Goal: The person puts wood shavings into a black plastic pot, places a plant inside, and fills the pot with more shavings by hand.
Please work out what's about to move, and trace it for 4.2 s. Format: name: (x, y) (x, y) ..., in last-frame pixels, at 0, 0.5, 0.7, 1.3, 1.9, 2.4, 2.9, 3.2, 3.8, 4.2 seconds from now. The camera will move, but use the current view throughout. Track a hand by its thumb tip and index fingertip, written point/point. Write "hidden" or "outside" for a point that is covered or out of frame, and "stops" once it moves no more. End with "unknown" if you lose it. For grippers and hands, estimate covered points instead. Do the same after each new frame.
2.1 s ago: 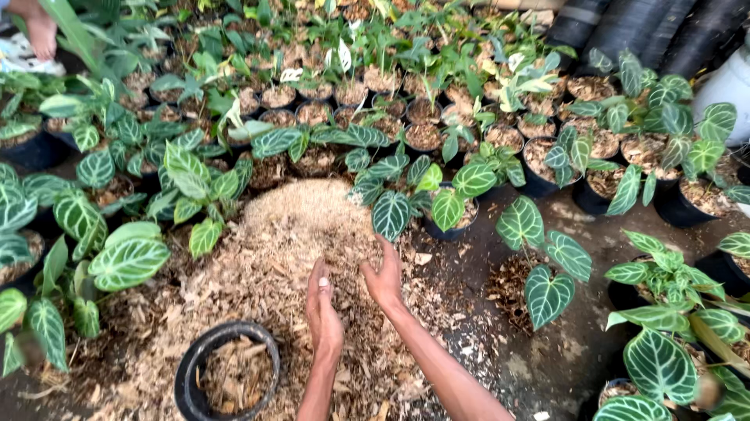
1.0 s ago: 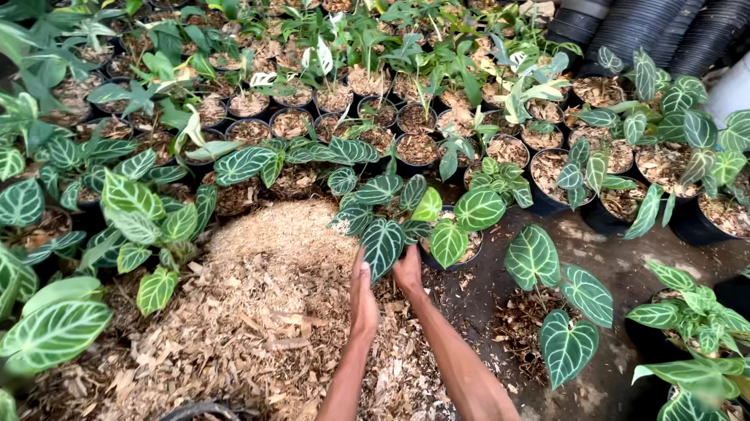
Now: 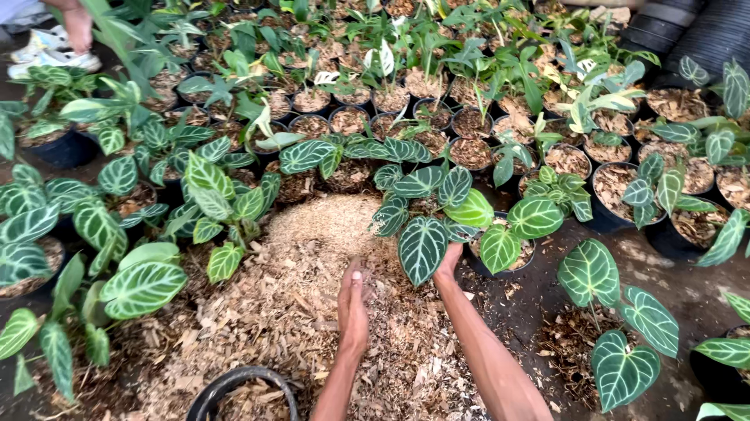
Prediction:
anthurium plant with dark white-veined leaves: (422, 219) (359, 280) (334, 318) (327, 326) (290, 328) (218, 255) (118, 354) (96, 350) (131, 338) (120, 343)
left hand: (356, 275)/(354, 255) (259, 302)/(253, 275) (258, 315)/(269, 299) (262, 332)/(257, 319) (192, 328)/(189, 317) (185, 361)/(123, 307) (173, 371)/(173, 329) (126, 355)/(157, 321) (156, 347)/(139, 337) (174, 352)/(191, 323)
right hand: (439, 233)/(445, 226) (393, 264)/(374, 266) (376, 288)/(352, 299) (365, 296)/(353, 288) (356, 260)/(332, 278) (302, 213)/(278, 241) (193, 353)/(190, 334) (186, 367)/(168, 358) (210, 340)/(205, 301) (170, 373)/(174, 337)

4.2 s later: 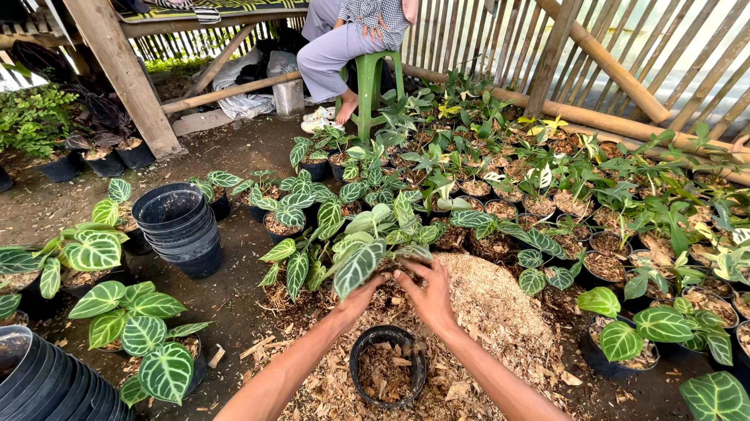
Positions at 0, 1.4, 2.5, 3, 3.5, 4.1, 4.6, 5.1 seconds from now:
anthurium plant with dark white-veined leaves: (379, 251) (382, 264) (387, 259) (384, 250) (374, 261) (348, 264) (284, 277) (217, 282)
small dark white-veined leaf: hidden hidden (426, 272) (430, 252) (429, 238) (403, 246) (356, 254) (277, 322)
left hand: (383, 278)/(383, 273) (383, 288)/(359, 289) (392, 282)/(370, 289) (389, 285)/(378, 270) (353, 291)/(362, 275) (315, 282)/(319, 271) (255, 290)/(261, 274) (216, 301)/(214, 283)
right hand: (397, 277)/(400, 262) (399, 283)/(396, 279) (407, 274)/(406, 268) (415, 257)/(410, 258) (422, 258)/(421, 254) (408, 272)/(401, 264) (359, 279)/(352, 268) (285, 352)/(276, 349)

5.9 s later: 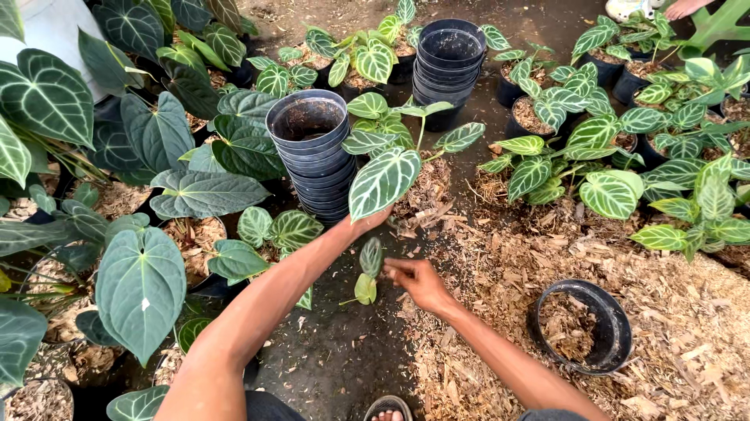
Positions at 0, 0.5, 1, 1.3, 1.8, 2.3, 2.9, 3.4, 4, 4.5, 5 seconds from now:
anthurium plant with dark white-veined leaves: (404, 167) (445, 168) (552, 220) (607, 267) (606, 293) (567, 318) (542, 332) (535, 327) (551, 328) (548, 322) (556, 328)
left hand: (389, 189)/(390, 174) (432, 189)/(436, 174) (530, 239)/(538, 229) (568, 272)/(582, 274) (562, 292)/(576, 302) (529, 332)/(545, 312) (525, 335)/(552, 320) (508, 335)/(538, 325) (511, 351)/(563, 330) (520, 340)/(555, 315) (532, 346)/(548, 304)
right hand: (392, 276)/(385, 266) (449, 246)/(438, 236) (626, 267)/(638, 248) (611, 287)/(661, 266) (603, 320)/(658, 297) (572, 341)/(584, 320) (553, 356)/(562, 325) (557, 346)/(560, 348) (549, 373)/(576, 333) (559, 380)/(580, 335) (571, 407)/(616, 366)

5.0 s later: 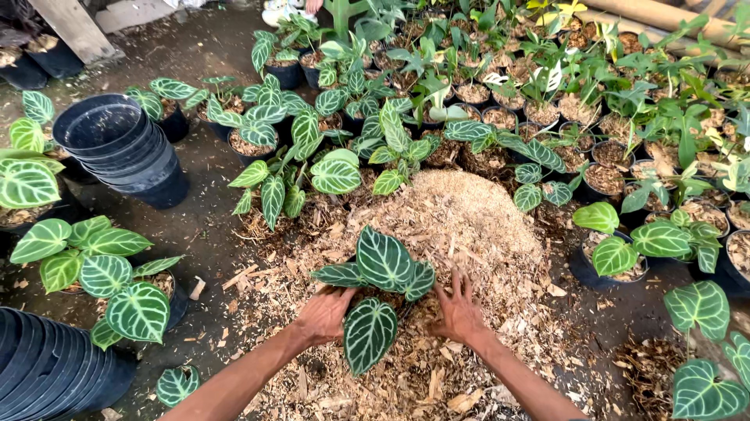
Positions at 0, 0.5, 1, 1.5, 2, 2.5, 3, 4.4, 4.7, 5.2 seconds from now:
anthurium plant with dark white-veined leaves: (375, 292) (376, 295) (373, 257) (370, 250) (365, 249) (368, 248) (367, 248) (367, 284) stops
handful of wood shavings: hidden hidden hidden (431, 250) (402, 258) (383, 276) hidden hidden hidden hidden
left hand: (368, 324)/(359, 277) (368, 329)/(382, 289) (360, 281)/(372, 259) (357, 273)/(367, 260) (357, 266)/(364, 267) (353, 265)/(358, 270) (351, 271)/(359, 261) (326, 333)/(342, 330) (330, 314)/(335, 306) (314, 328)/(346, 316)
right hand: (429, 336)/(432, 278) (446, 313)/(430, 280) (457, 283)/(436, 272) (417, 262)/(439, 239) (386, 278)/(413, 241) (389, 292)/(380, 273) (376, 309)/(376, 291) (380, 341)/(387, 304) (395, 326)/(382, 303) (427, 307)/(419, 288)

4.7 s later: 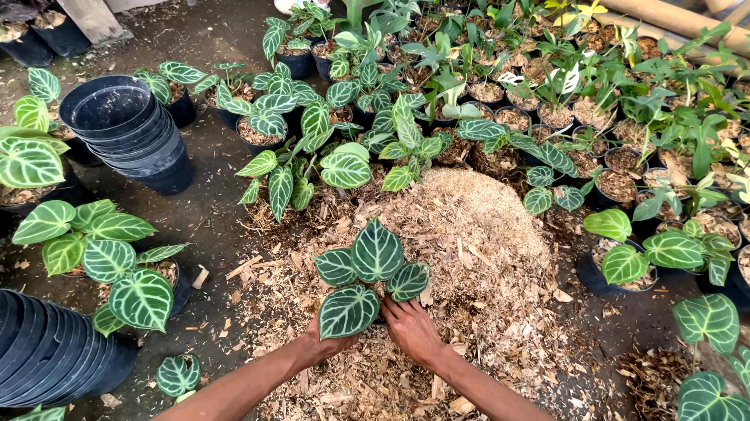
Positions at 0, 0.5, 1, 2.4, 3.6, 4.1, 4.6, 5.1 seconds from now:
black plastic pot with shavings: (375, 298) (375, 298) (375, 298) (375, 298) (375, 298) (375, 298) (375, 298) (392, 289)
left hand: (330, 308)/(335, 301) (314, 322)/(347, 311) (337, 222)/(339, 216) (422, 215)/(427, 200) (342, 251)/(351, 229) (361, 279)/(374, 263) (370, 274)/(379, 262) (370, 251)/(378, 232)
right hand: (395, 323)/(383, 299) (428, 305)/(421, 286) (421, 285)/(424, 242) (434, 282)/(423, 258) (400, 244)/(389, 237) (413, 280)/(408, 255) (414, 272)/(395, 266) (399, 275)/(396, 262)

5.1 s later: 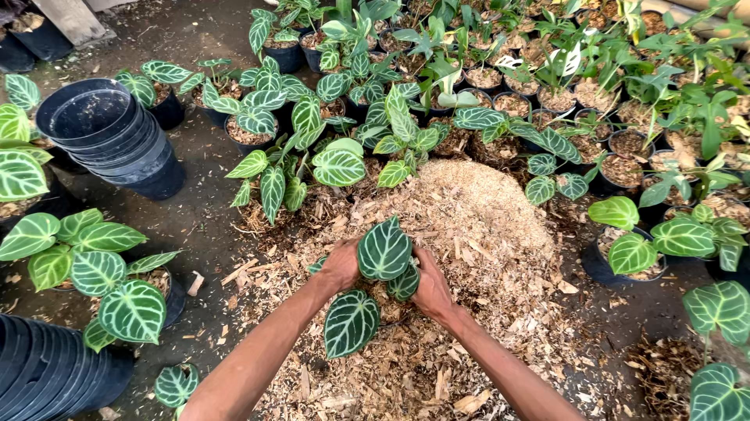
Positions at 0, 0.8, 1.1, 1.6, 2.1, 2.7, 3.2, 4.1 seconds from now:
anthurium plant with dark white-veined leaves: (373, 281) (369, 289) (368, 292) (372, 297) (372, 297) (368, 285) (362, 271) (362, 269)
black plastic pot with shavings: (388, 303) (383, 290) (384, 293) (386, 326) stops
left hand: (368, 257)/(376, 237) (336, 265)/(339, 266) (322, 276)/(328, 268) (387, 299)/(384, 271) (385, 355)/(429, 338) (377, 321)/(378, 310) (351, 292)/(355, 275) (359, 290)/(364, 278)
right hand: (399, 282)/(395, 268) (415, 342)/(414, 292) (418, 348)/(417, 292) (433, 337)/(418, 298) (429, 317)/(421, 304) (421, 294)/(431, 259) (406, 293)/(406, 267) (380, 337)/(371, 330)

